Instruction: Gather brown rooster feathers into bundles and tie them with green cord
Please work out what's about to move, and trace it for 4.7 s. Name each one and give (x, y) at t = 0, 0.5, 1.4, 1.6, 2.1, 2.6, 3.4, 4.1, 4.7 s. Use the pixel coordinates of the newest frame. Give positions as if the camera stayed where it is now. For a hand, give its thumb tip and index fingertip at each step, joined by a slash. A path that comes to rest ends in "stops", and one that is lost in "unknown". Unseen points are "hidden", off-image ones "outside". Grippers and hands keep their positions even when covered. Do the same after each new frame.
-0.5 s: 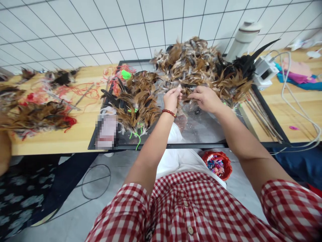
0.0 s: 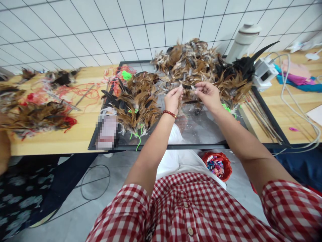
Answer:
small bunch of brown feathers: (180, 97) (187, 98) (188, 99) (187, 99) (188, 102) (176, 94) (185, 101) (186, 102) (189, 102)
left hand: (182, 88)/(184, 88) (193, 92)/(190, 91) (193, 90)/(192, 94) (190, 91)/(191, 94) (196, 93)/(192, 99) (178, 81)/(179, 87) (187, 93)/(188, 95) (189, 92)/(187, 95) (193, 95)/(192, 100)
right hand: (191, 91)/(194, 87) (187, 95)/(196, 91) (191, 95)/(186, 85) (191, 97)/(185, 85) (194, 92)/(191, 94) (189, 101)/(188, 103) (193, 94)/(189, 96) (192, 99)/(186, 89) (191, 92)/(191, 97)

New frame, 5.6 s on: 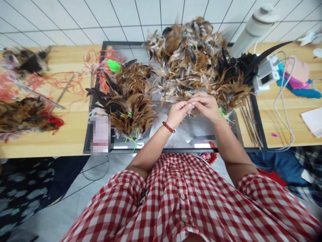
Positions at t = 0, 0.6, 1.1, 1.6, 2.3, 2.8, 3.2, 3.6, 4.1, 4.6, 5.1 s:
small bunch of brown feathers: (189, 108) (177, 104) (180, 105) (184, 108) (176, 103) (182, 106) (185, 108) (186, 107) (186, 106) (183, 108) (174, 102)
left hand: (196, 103)/(192, 110) (178, 91)/(179, 99) (181, 94)/(181, 99) (189, 98)/(188, 103) (178, 91)/(180, 99) (185, 95)/(185, 100) (189, 97)/(187, 101) (191, 95)/(188, 108) (193, 97)/(188, 111) (189, 100)/(187, 109) (176, 91)/(178, 99)
right hand: (191, 103)/(187, 105) (188, 114)/(187, 113) (185, 104)/(190, 100) (184, 108)/(190, 103) (186, 107)/(186, 108) (186, 102)/(189, 105) (185, 103)/(191, 108) (189, 101)/(185, 95) (191, 101)/(186, 93) (193, 97)/(192, 100) (195, 98)/(194, 99)

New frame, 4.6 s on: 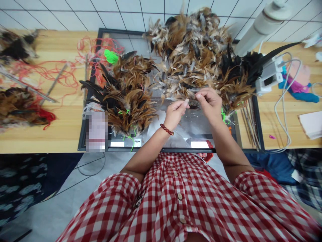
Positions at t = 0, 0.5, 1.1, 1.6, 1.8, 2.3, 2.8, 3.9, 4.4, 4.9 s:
small bunch of brown feathers: (185, 106) (176, 99) (179, 105) (175, 104) (172, 102) (175, 103) (180, 105) (185, 106) (184, 106) (186, 108)
left hand: (191, 98)/(188, 108) (178, 88)/(179, 96) (182, 95)/(182, 97) (173, 90)/(174, 95) (169, 87)/(172, 97) (176, 91)/(176, 98) (183, 92)/(182, 99) (191, 97)/(188, 108) (186, 99)/(186, 109) (191, 106)/(190, 115)
right hand: (195, 95)/(194, 99) (197, 96)/(195, 97) (179, 101)/(186, 100) (193, 110)/(192, 106) (195, 104)/(193, 102) (182, 99)/(185, 102) (178, 99)/(186, 99) (187, 100)/(185, 95) (186, 102)/(181, 98) (188, 106)/(188, 105)

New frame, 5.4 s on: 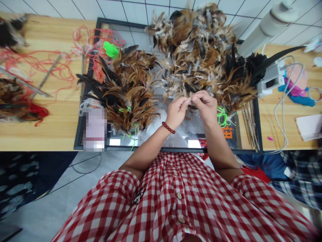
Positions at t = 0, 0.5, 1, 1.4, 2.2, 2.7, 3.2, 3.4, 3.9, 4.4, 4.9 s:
small bunch of brown feathers: (188, 105) (170, 98) (182, 102) (184, 106) (183, 107) (168, 100) (180, 104) (181, 105) (181, 106) (183, 107) (180, 106)
left hand: (191, 98)/(189, 106) (166, 84)/(173, 92) (184, 90)/(183, 98) (189, 95)/(188, 100) (187, 92)/(188, 96) (163, 82)/(167, 91) (184, 92)/(183, 95) (186, 94)/(185, 96) (183, 93)/(182, 96) (188, 95)/(186, 98) (183, 89)/(183, 98)
right hand: (193, 97)/(190, 100) (189, 102)/(189, 102) (187, 100)/(187, 104) (185, 102)/(188, 108) (184, 102)/(188, 108) (189, 108)/(187, 108) (187, 101)/(189, 101) (186, 101)/(191, 100) (179, 110)/(179, 103) (186, 99)/(188, 104) (187, 101)/(187, 103)

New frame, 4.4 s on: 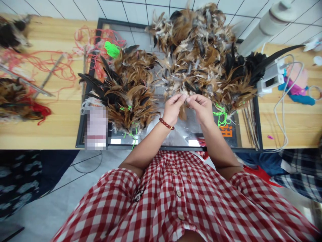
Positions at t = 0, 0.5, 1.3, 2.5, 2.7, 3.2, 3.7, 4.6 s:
small bunch of brown feathers: (183, 106) (180, 105) (178, 100) (176, 72) (175, 73) (161, 80) (144, 75) (145, 74)
left hand: (188, 93)/(186, 97) (183, 88)/(183, 97) (180, 84)/(179, 96) (180, 66)/(179, 72) (177, 64)/(178, 73) (158, 70)/(163, 77) (136, 66)/(146, 71) (138, 64)/(148, 68)
right hand: (186, 97)/(187, 103) (187, 99)/(187, 102) (189, 96)/(189, 98) (175, 105)/(173, 106) (175, 105)/(175, 107) (186, 81)/(181, 79) (165, 93)/(163, 87) (178, 87)/(172, 83)

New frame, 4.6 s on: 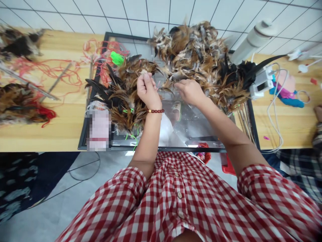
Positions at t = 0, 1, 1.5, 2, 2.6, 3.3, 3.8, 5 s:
small bunch of brown feathers: (148, 79) (141, 79) (169, 90) (176, 95) (184, 101) (185, 101) (187, 102) (175, 92)
left hand: (142, 70)/(150, 73) (135, 70)/(145, 75) (168, 81)/(172, 86) unknown
right hand: (177, 91)/(172, 88) (183, 96)/(181, 96) (194, 94)/(191, 94) (188, 90)/(186, 92) (184, 94)/(191, 92) (189, 92)/(188, 96) (190, 94)/(188, 100) (200, 92)/(201, 92)

